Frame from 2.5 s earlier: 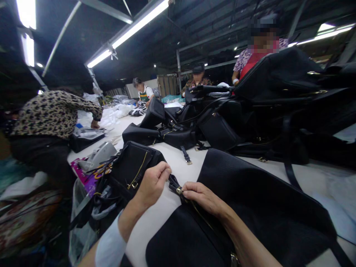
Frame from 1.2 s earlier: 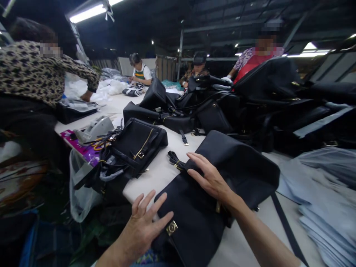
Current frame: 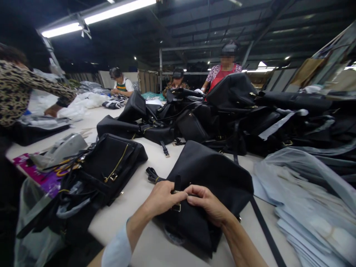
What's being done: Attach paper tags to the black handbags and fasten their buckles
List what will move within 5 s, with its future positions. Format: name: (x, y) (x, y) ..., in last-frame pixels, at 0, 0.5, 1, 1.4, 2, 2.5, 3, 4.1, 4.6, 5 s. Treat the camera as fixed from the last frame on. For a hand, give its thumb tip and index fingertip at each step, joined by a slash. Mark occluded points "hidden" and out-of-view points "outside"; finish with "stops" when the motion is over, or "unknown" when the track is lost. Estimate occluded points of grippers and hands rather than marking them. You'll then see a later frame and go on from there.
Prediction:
black handbag with gold clasp: (203, 193) (203, 195) (204, 196) (203, 196) (204, 197) (206, 197) (204, 196) (206, 194) (217, 164) (202, 184)
left hand: (186, 195)/(177, 202) (178, 197)/(174, 203) (178, 197)/(171, 204) (175, 196)/(165, 201) (176, 209)/(176, 208) (158, 208)/(170, 192) (159, 210)/(161, 216) unknown
right hand: (187, 202)/(185, 198) (187, 202)/(183, 199) (185, 204)/(182, 201) (186, 204)/(182, 201) (186, 206)/(182, 202) (188, 205)/(185, 201) (188, 206)/(185, 201) (224, 200)/(228, 193) (259, 143)/(267, 139) (211, 172)/(214, 172)

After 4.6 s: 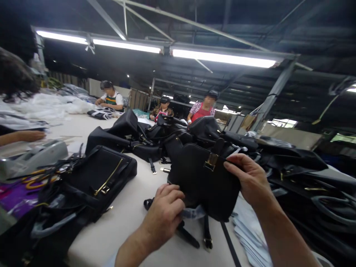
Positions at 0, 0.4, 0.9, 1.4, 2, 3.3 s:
black handbag with gold clasp: (200, 178) (189, 194) (184, 195) (171, 204) (171, 211) (173, 200)
left hand: (178, 214)/(185, 217) (175, 195)/(177, 199) (178, 170)/(185, 171) (180, 160)/(180, 163) (168, 204)/(175, 172) (155, 212)/(157, 209)
right hand: (222, 166)/(226, 164) (194, 187)/(196, 187) (197, 206)/(215, 178) (194, 178)/(197, 159) (189, 193)/(181, 183) unknown

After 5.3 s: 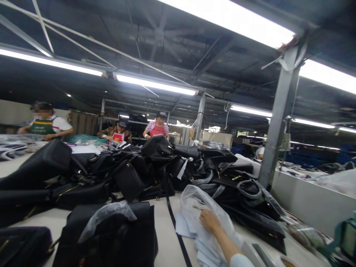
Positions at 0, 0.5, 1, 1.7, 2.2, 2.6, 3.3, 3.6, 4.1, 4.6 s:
small white paper tag: (199, 208) (199, 209) (187, 219) outside outside outside outside outside outside outside
right hand: (200, 215)/(200, 217) (197, 208)/(199, 211) (187, 218)/(184, 211) outside outside outside outside outside outside outside

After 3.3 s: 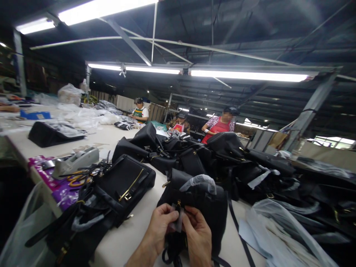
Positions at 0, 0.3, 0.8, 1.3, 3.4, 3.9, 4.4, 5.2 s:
black handbag with gold clasp: (194, 214) (193, 214) (192, 216) (191, 217) hidden hidden (194, 204) (189, 208)
small white paper tag: (179, 220) (177, 220) (175, 217) (175, 219) hidden hidden (176, 215) (177, 209)
left hand: (180, 212)/(173, 216) (180, 213)/(172, 217) (176, 218)/(173, 224) (175, 218)/(174, 227) unknown
right hand: (182, 212)/(184, 209) (180, 211)/(180, 211) (179, 211)/(182, 213) (179, 212)/(181, 218) unknown

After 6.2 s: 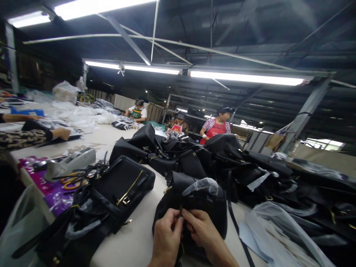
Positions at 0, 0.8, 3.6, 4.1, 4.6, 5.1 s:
black handbag with gold clasp: (192, 214) (191, 216) hidden hidden (172, 222) (185, 229)
short black strap with gold buckle: hidden hidden (96, 170) (95, 140) (183, 169) (277, 206)
left hand: (183, 217)/(184, 219) (175, 225)/(181, 220) (97, 176)/(95, 173) (98, 142)/(96, 142) (172, 162)/(175, 172) (189, 163)/(188, 159)

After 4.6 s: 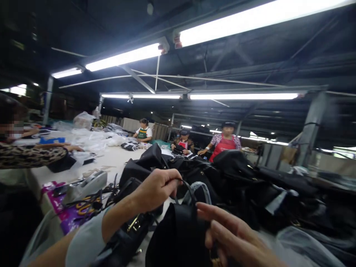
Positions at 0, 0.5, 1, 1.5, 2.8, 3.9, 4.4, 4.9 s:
black handbag with gold clasp: (181, 237) (196, 255) (194, 229) (192, 227) (205, 259) outside stops
short black strap with gold buckle: (188, 188) (276, 223) (243, 206) (236, 201) (212, 218) (217, 229) (212, 231) (211, 233)
left hand: (178, 182)/(181, 192) (195, 183)/(195, 179) (195, 184)/(193, 188) (187, 188)/(189, 182) (210, 218)/(207, 220) (218, 239)/(209, 227) (211, 241)/(206, 230) (208, 240)/(204, 229)
right hand: (210, 226)/(198, 212) (274, 235)/(260, 232) (223, 204)/(218, 204) (210, 191)/(218, 202) (223, 223)/(210, 211) (218, 244)/(214, 240) (214, 243)/(216, 241) (212, 244)/(219, 251)

